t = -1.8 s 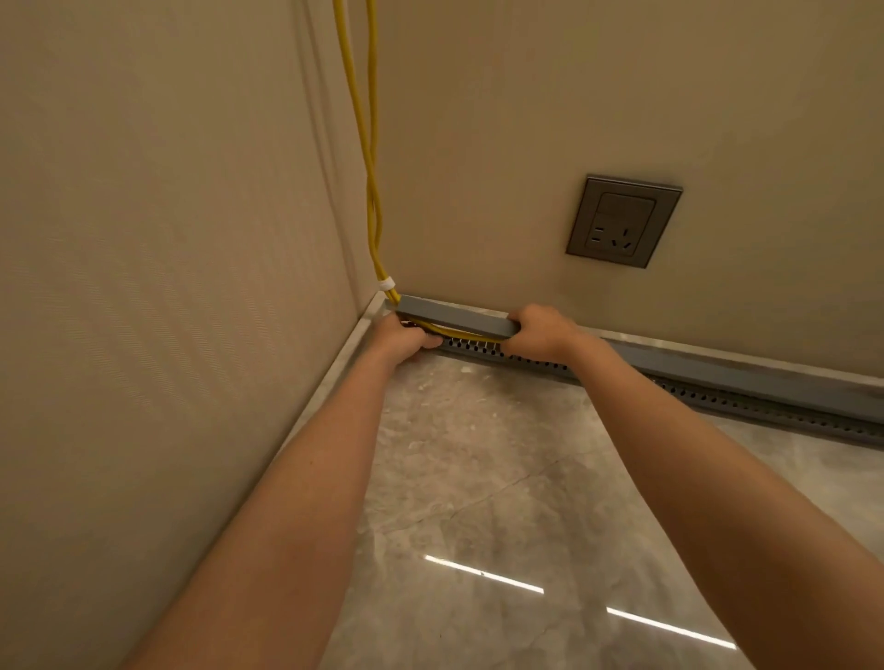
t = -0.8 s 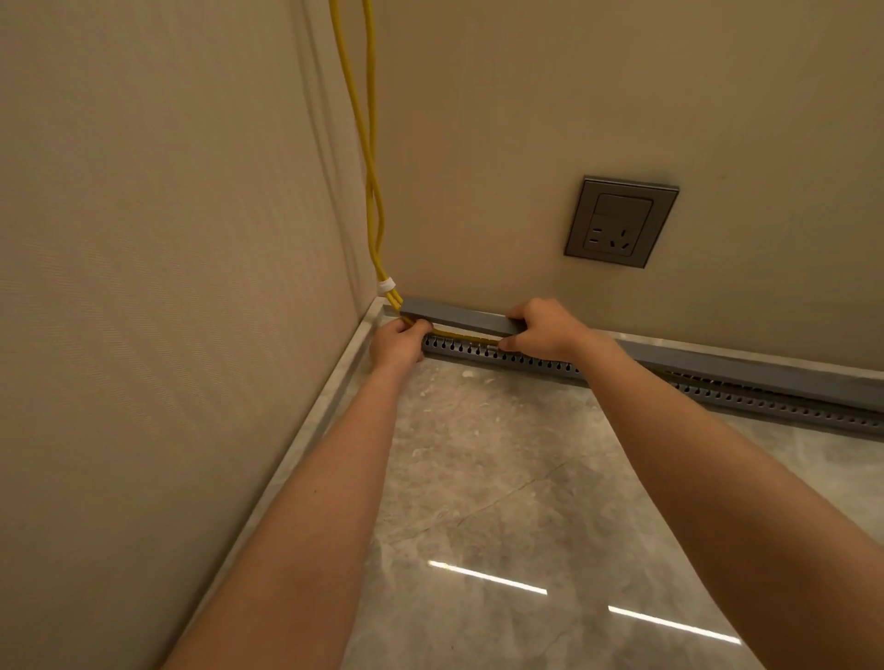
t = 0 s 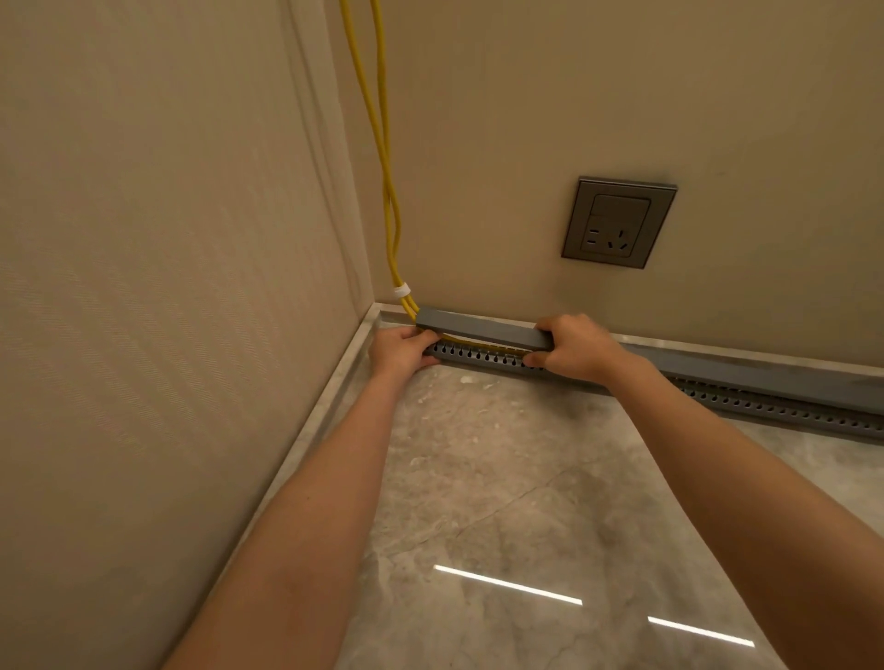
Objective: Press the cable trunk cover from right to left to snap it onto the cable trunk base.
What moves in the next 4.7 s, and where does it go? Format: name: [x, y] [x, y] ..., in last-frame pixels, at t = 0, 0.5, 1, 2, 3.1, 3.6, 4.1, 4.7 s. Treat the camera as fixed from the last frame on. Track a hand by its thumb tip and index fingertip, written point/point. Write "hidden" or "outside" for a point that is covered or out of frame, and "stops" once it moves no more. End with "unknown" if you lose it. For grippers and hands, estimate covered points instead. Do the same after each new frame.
gray cable trunk cover: [655, 361] [662, 362] [670, 358] [660, 370] [648, 380] [658, 385] [650, 379] [650, 379]
gray slotted cable trunk base: [677, 391] [698, 394] [691, 388] [679, 393] [648, 395] [701, 409] [655, 399] [685, 409]
bundle of yellow cables: [391, 200] [395, 201] [399, 199] [360, 211] stops
left hand: [439, 333]/[434, 333] [435, 335]/[433, 334] [432, 324]/[436, 318] [422, 316]/[420, 320] [416, 308]/[423, 319] [405, 306]/[407, 326] [400, 300]/[409, 312] [417, 316]/[411, 323]
right hand: [523, 357]/[531, 343] [531, 372]/[540, 353] [544, 356]/[551, 338] [516, 345]/[520, 345] [487, 364]/[491, 346] [498, 357]/[502, 352] [486, 353]/[483, 336] [487, 353]/[490, 351]

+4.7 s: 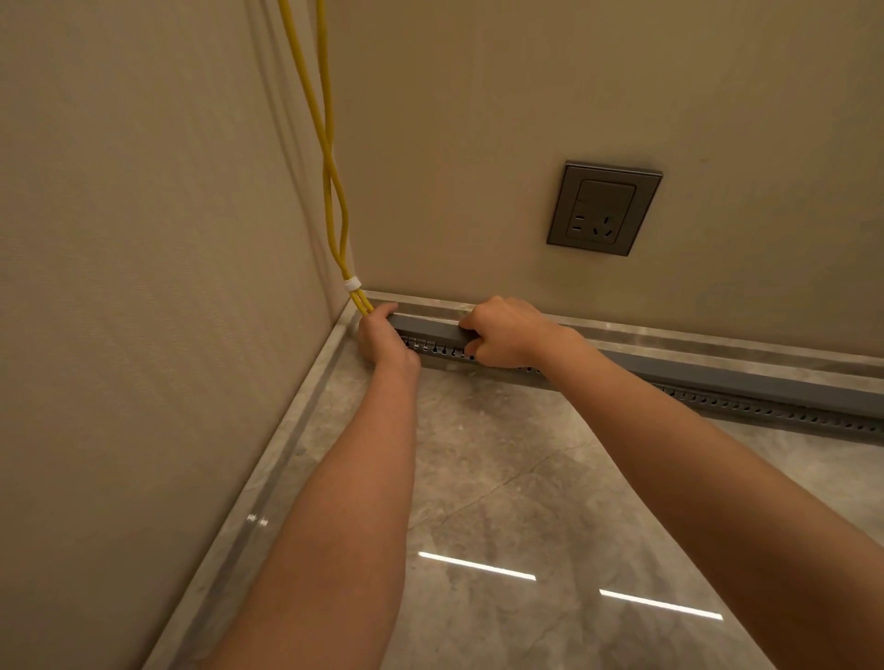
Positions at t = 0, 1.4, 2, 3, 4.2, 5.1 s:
gray cable trunk cover: [633, 365] [632, 362] [609, 356] [607, 372] [611, 381] [621, 371]
gray slotted cable trunk base: [666, 394] [633, 384] [616, 375] [599, 357] [610, 365] [628, 392]
left hand: [401, 303]/[395, 310] [402, 290]/[404, 299] [403, 292]/[393, 277] [365, 313]/[395, 310] [432, 331]/[446, 306] [430, 348]/[433, 337]
right hand: [472, 340]/[475, 338] [477, 340]/[473, 337] [442, 297]/[450, 317] [416, 291]/[428, 319] [434, 319]/[450, 325] [462, 344]/[460, 331]

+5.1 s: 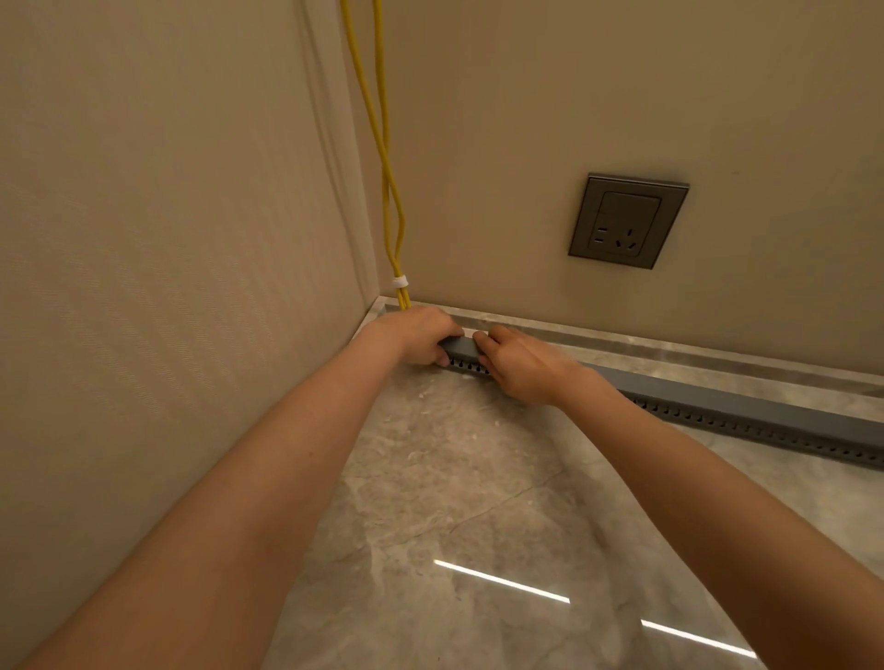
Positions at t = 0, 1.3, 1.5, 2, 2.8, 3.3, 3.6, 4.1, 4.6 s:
gray cable trunk cover: [642, 387] [650, 395] [638, 400] [625, 396] [620, 397] [636, 404] [629, 403] [619, 417] [611, 420]
gray slotted cable trunk base: [649, 409] [696, 431] [662, 428] [664, 428] [654, 424] [552, 405] [550, 407] [605, 395] [611, 399]
left hand: [447, 356]/[451, 345] [442, 378]/[431, 343] [431, 382]/[427, 343] [411, 376]/[407, 342] [413, 373]/[415, 349] [429, 363]/[423, 354] [425, 364]/[427, 355] [418, 372]/[418, 356] [420, 378]/[431, 362]
right hand: [479, 354]/[478, 340] [468, 361]/[468, 355] [464, 375]/[463, 369] [479, 373]/[483, 375] [474, 387]/[472, 371] [479, 372]/[488, 364] [482, 371]/[486, 368] [474, 386]/[474, 365] [445, 385]/[455, 365]

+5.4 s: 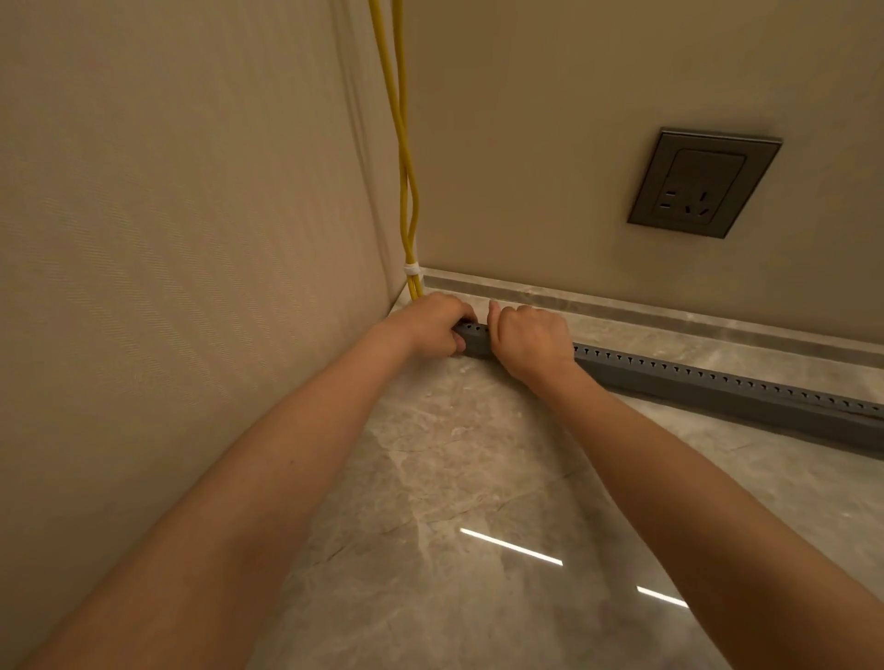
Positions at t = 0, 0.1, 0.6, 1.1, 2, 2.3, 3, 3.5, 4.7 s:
gray cable trunk cover: [649, 385] [650, 381] [654, 365] [651, 365] [659, 353] [656, 346] [653, 336] [655, 324] [695, 344]
gray slotted cable trunk base: [649, 365] [650, 363] hidden hidden [663, 374] [661, 365] [653, 353] [654, 340] [714, 368]
left hand: [457, 338]/[469, 323] [456, 334]/[475, 325] [498, 281]/[479, 303] [495, 285]/[478, 303] [464, 286]/[447, 306] [459, 305]/[467, 294] [460, 290]/[468, 281] [468, 302]/[480, 276] [469, 320]/[471, 291]
right hand: [490, 300]/[507, 320] [495, 298]/[504, 314] [509, 293]/[512, 305] [510, 295]/[512, 301] [493, 332]/[501, 309] [495, 321]/[501, 313] [503, 297]/[499, 301] [488, 312]/[497, 297] [549, 339]/[553, 319]

